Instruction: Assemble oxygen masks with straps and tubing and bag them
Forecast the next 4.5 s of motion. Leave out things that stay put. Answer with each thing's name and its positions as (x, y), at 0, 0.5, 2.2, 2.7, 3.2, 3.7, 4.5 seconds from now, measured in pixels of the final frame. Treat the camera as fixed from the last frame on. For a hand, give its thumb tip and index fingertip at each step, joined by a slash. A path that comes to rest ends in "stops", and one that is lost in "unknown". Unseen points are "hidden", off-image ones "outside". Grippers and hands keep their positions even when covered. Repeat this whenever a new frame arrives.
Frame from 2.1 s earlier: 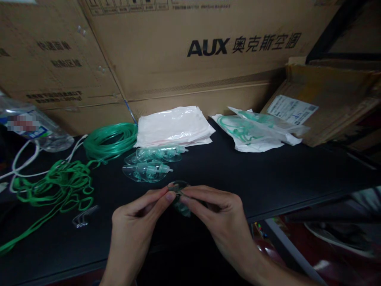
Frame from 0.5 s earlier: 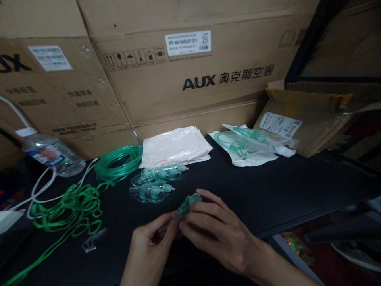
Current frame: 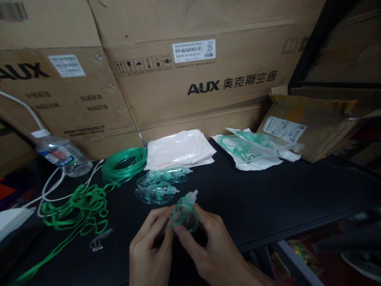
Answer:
clear green oxygen mask: (185, 214) (186, 221) (191, 209) (192, 210) (214, 208) (233, 206) (217, 211)
green elastic strap: hidden hidden (64, 197) (8, 102) (86, 31) (190, 203) (192, 200)
left hand: (175, 219)/(181, 211) (179, 222)/(185, 210) (63, 184)/(61, 188) outside unknown
right hand: (178, 227)/(177, 226) (188, 227)/(183, 231) (193, 224)/(184, 211) (194, 222)/(185, 213) (225, 200)/(199, 206) (242, 198)/(222, 198) (218, 216)/(210, 210)

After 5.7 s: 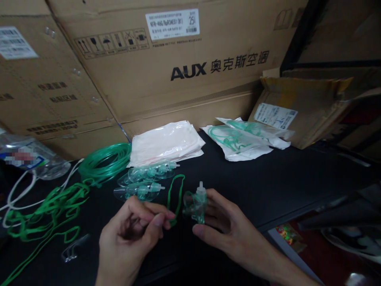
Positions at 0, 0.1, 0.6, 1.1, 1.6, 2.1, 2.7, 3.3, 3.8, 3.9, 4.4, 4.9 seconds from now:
clear green oxygen mask: (195, 204) (196, 200) (195, 201) (196, 204) (198, 205) (198, 205) (201, 205) (196, 211) (198, 214) (202, 212) (209, 213) (209, 211)
green elastic strap: (176, 191) (176, 186) (172, 184) (171, 187) (170, 185) (170, 186) (170, 187) (170, 189) (173, 188) (175, 189) (183, 186) (183, 184)
left hand: (165, 212)/(150, 226) (172, 210)/(158, 222) (176, 214)/(186, 208) (182, 218)/(188, 218) (181, 219)/(189, 221) (184, 221)/(180, 206) (181, 222)/(189, 214) (181, 224)/(188, 219) (185, 229)/(193, 222) (191, 228)/(197, 220) (146, 240)/(155, 220) (176, 225)/(174, 231)
right hand: (190, 235)/(189, 206) (191, 231)/(191, 202) (197, 225)/(190, 199) (193, 216)/(191, 197) (193, 216)/(193, 195) (195, 218)/(194, 200) (199, 222)/(189, 220) (198, 221)/(192, 225) (207, 226)/(209, 198) (199, 234)/(203, 191) (205, 232)/(200, 207) (213, 229)/(200, 200)

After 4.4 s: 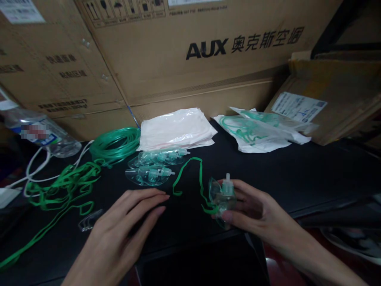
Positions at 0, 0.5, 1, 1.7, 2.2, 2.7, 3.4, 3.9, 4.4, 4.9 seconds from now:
clear green oxygen mask: (222, 199) (225, 197) (231, 200) (221, 204) (215, 208) (220, 211) (219, 216) (213, 215) (208, 202) (204, 205)
green elastic strap: (195, 171) (195, 169) (193, 179) (190, 177) (188, 176) (187, 174) (179, 178) (184, 177) stops
left hand: (158, 219)/(166, 202) (186, 208)/(183, 213) (183, 209)/(190, 212) (196, 198)/(205, 203) (194, 197)/(201, 202) (199, 197)/(201, 224) (199, 205)/(202, 225) (201, 203)/(210, 215) (198, 210)/(206, 205) (196, 212)/(206, 204)
right hand: (219, 217)/(213, 193) (229, 214)/(214, 186) (228, 219)/(217, 185) (223, 223)/(213, 191) (216, 231)/(212, 198) (216, 225)/(212, 206) (218, 230)/(208, 216) (214, 230)/(201, 212) (209, 204)/(205, 206) (213, 208)/(204, 211)

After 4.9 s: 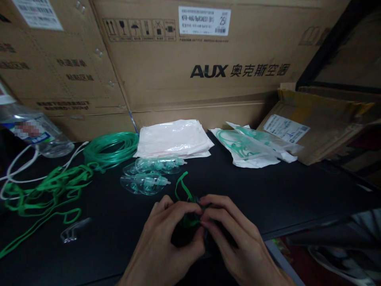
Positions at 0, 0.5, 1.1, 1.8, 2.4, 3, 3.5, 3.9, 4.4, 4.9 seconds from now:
clear green oxygen mask: (199, 218) (201, 222) (201, 228) (239, 185) (229, 185) (228, 188) stops
green elastic strap: (183, 189) (181, 205) (180, 193) (187, 201) (189, 209) (187, 212) (187, 213) (188, 214) stops
coil of green tubing: hidden hidden hidden hidden (114, 140) (96, 125) (107, 146) (112, 148) (109, 148) (107, 141)
left hand: (191, 225)/(202, 217) (190, 226)/(196, 218) (194, 208)/(189, 192) (143, 202)/(149, 193) (123, 148)/(123, 147) (85, 113)/(88, 115) (90, 128)/(84, 125) (104, 142)/(101, 137) (87, 145)/(83, 140) (87, 137)/(81, 131)
right hand: (208, 222)/(200, 225) (233, 211)/(229, 216) (200, 252)/(193, 208) (244, 187)/(231, 176) (234, 187)/(217, 186) (232, 186)/(216, 185) (233, 187)/(214, 185) (233, 188)/(215, 185) (232, 189)/(215, 188) (231, 188)/(213, 184)

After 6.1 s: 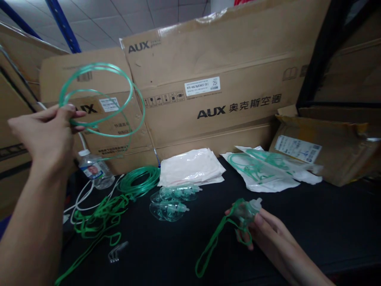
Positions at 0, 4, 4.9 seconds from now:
clear green oxygen mask: (245, 214) (272, 278) (260, 219)
green elastic strap: (213, 244) outside (264, 261)
coil of green tubing: (102, 99) (225, 246) (225, 236)
left hand: (72, 106)/(76, 109) (219, 209)/(221, 201) (232, 208)/(232, 206)
right hand: (252, 212)/(234, 213) (278, 266)/(260, 246) (262, 214)/(248, 208)

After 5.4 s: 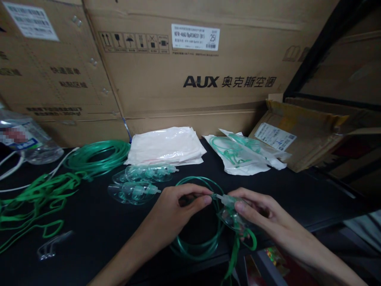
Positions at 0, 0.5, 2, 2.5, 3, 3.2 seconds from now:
clear green oxygen mask: (232, 214) (240, 225) (237, 226) (240, 232) (235, 217) (226, 216)
green elastic strap: (236, 254) (247, 261) (242, 261) (250, 268) (210, 235) (206, 219)
coil of green tubing: (196, 218) (198, 217) (195, 225) (196, 229) (196, 222) (197, 219)
left hand: (211, 199)/(215, 197) (216, 212)/(221, 207) (216, 213)/(215, 219) unknown
right hand: (231, 203)/(221, 207) (228, 212)/(227, 221) (221, 211)/(223, 226) (219, 214)/(227, 227) (222, 213)/(223, 219) (220, 208)/(218, 209)

